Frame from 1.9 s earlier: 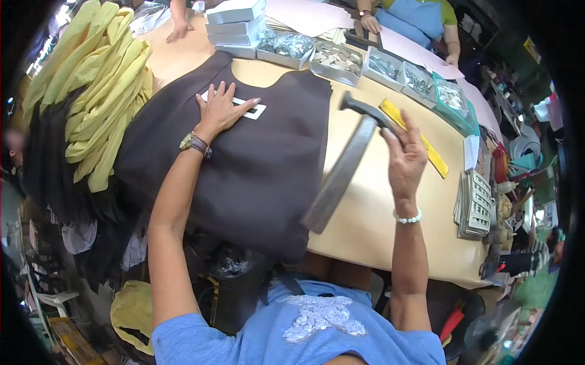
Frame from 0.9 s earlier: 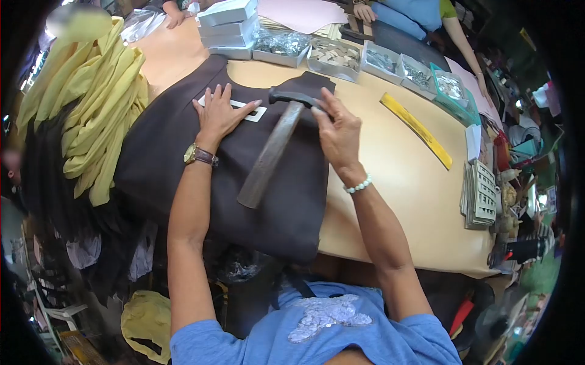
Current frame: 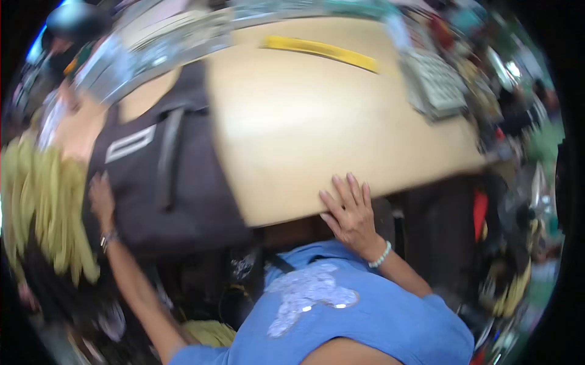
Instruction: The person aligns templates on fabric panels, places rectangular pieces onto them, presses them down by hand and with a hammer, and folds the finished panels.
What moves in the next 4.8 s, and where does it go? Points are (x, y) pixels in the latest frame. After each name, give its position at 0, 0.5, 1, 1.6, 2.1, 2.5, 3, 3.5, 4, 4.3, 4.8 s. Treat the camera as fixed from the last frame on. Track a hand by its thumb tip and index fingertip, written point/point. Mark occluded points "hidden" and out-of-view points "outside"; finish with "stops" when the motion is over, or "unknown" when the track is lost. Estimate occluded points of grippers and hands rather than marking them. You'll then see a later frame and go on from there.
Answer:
dark brown fabric panel: hidden (450, 233) (452, 231) (493, 145) (371, 134) (341, 147) (345, 159) (348, 165) (356, 157) (370, 154) (348, 173)
left hand: (105, 183)/(102, 173) (108, 173)/(92, 164) (290, 178)/(278, 146) (406, 209)/(392, 142) (316, 152)/(307, 135) (251, 180)/(214, 154) (257, 161)/(244, 158) (251, 149)/(240, 135) (344, 184)/(324, 150) (317, 165)/(292, 133) (325, 193)/(298, 165)
right hand: (324, 217)/(322, 192) (440, 191)/(451, 185) (451, 193)/(447, 196) (505, 147)/(500, 137) (371, 125)/(385, 102) (380, 167)/(398, 142) (405, 120)/(411, 122) (414, 120)/(427, 104) (443, 139)/(448, 121) (459, 132)/(471, 114) (436, 156)/(442, 136)

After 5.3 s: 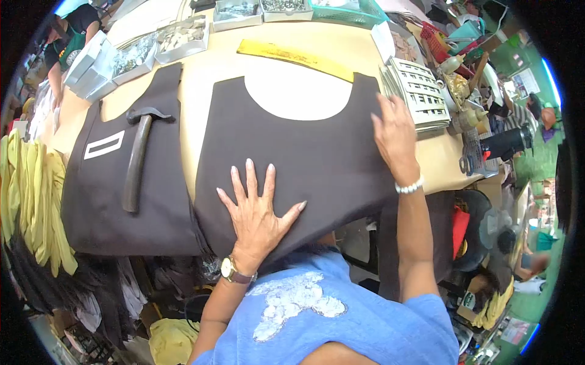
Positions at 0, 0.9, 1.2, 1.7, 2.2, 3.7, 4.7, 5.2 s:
yellow template strip: (299, 57) (286, 159) (299, 159) (300, 165) (299, 164) (300, 152) stops
left hand: (298, 206)/(270, 166) (296, 217)/(255, 186) (270, 205)/(234, 176) (259, 199)/(231, 165) (241, 185)/(221, 161) (241, 186)/(230, 165) (242, 186)/(235, 167) (240, 185)/(238, 172)
right hand: (377, 114)/(380, 96) (321, 151)/(327, 127) (353, 168)/(383, 145) (373, 163)/(389, 149) (379, 161)/(388, 149) (377, 161)/(385, 145) (370, 161)/(371, 153) (370, 161)/(371, 151)

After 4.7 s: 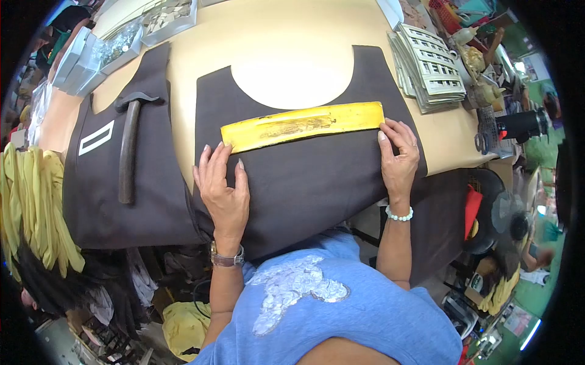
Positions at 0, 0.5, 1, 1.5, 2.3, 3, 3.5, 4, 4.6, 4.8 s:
white rectangular frame piece: hidden hidden hidden hidden hidden hidden hidden hidden (450, 86) (468, 75)
left hand: (239, 167)/(230, 146) (237, 165)/(234, 151) (238, 165)/(235, 150) (239, 165)/(236, 150) (239, 166)/(236, 149) (273, 159)/(269, 130) (276, 155)/(286, 128) (274, 157)/(285, 127) (277, 152)/(286, 126) (277, 151)/(285, 127)
right hand: (381, 135)/(383, 126) (381, 134)/(382, 124) (382, 134)/(384, 124) (382, 134)/(384, 124) (381, 135)/(385, 126) (366, 133)/(374, 118) (440, 115)/(441, 105) (422, 87)/(433, 81) (428, 82)/(436, 78) (458, 88)/(465, 77)

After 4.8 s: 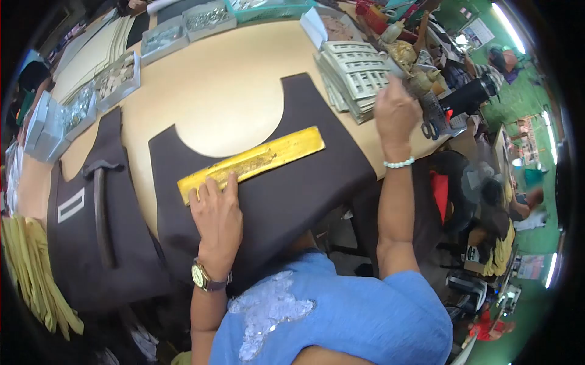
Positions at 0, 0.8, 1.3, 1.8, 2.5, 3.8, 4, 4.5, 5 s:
white rectangular frame piece: (393, 73) (264, 188) (259, 189) stops
left hand: (227, 195)/(229, 173) (203, 201)/(188, 161) (214, 206)/(191, 160) (212, 207)/(193, 160) (214, 207)/(201, 167) (211, 231)/(222, 206) (211, 230)/(222, 204) (215, 237)/(214, 215) (242, 228)/(228, 203)
right hand: (385, 88)/(391, 76) (297, 169)/(301, 146) (295, 169)/(302, 146) (301, 168)/(312, 147) (299, 173)/(298, 164) (291, 175)/(297, 163) (233, 229)/(234, 211) (308, 186)/(310, 176) (257, 205)/(261, 172)

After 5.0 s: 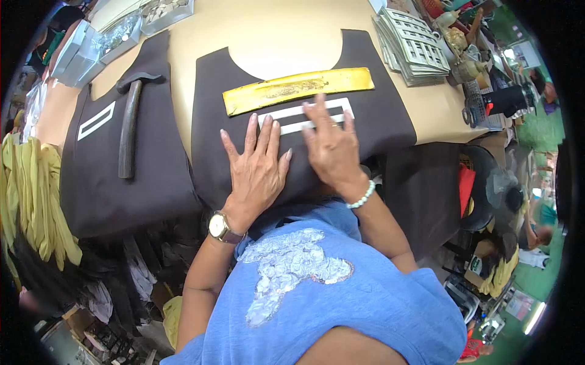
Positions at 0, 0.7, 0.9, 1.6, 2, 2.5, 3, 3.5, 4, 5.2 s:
dark metal hammer: (129, 123) (129, 123) (129, 123) hidden hidden hidden hidden hidden hidden (149, 92)
yellow template strip: (298, 88) (280, 39) (284, 24) stops
dark brown fabric panel: (302, 135) (302, 135) (302, 135) (102, 295) (69, 263) (129, 182) (129, 156) (128, 151) (119, 159) (119, 159)
white rectangular frame piece: (305, 116) (305, 116) (305, 116) (80, 343) hidden (81, 140) (98, 122) stops
left hand: (282, 154)/(273, 125) (219, 132)/(197, 112) (221, 135)/(205, 117) unknown
right hand: (304, 130)/(314, 99) (296, 46)/(299, 28) (328, 45)/(342, 33) unknown

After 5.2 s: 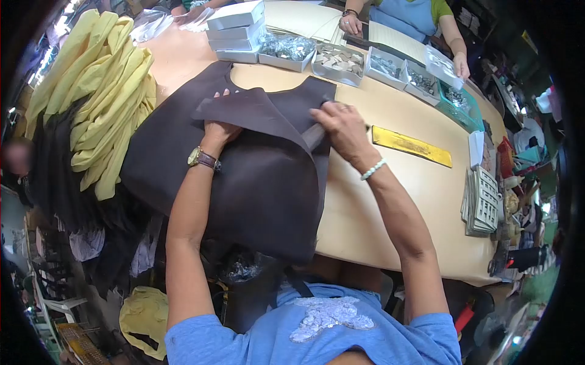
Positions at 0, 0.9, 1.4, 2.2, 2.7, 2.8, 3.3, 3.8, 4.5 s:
dark metal hammer: (314, 136) (281, 149) (292, 150) stops
dark brown fabric panel: hidden hidden (448, 310) (445, 318) (466, 303) (485, 297) (469, 231) (439, 231) (460, 234)
left hand: (244, 116)/(241, 97) (261, 114)/(233, 93) (238, 111)/(232, 92) (342, 185)/(343, 150) (409, 259)/(422, 229) (418, 282)/(435, 246) (397, 211)/(393, 190) (372, 223)/(346, 185) (383, 179)/(378, 144)
right hand: (325, 121)/(317, 113) (282, 133)/(284, 130) (332, 247)/(332, 223) (448, 284)/(449, 279) (484, 314)/(482, 304) (499, 304)/(500, 290) (448, 217)/(461, 199) (457, 229)/(464, 237) (479, 224)/(490, 212)

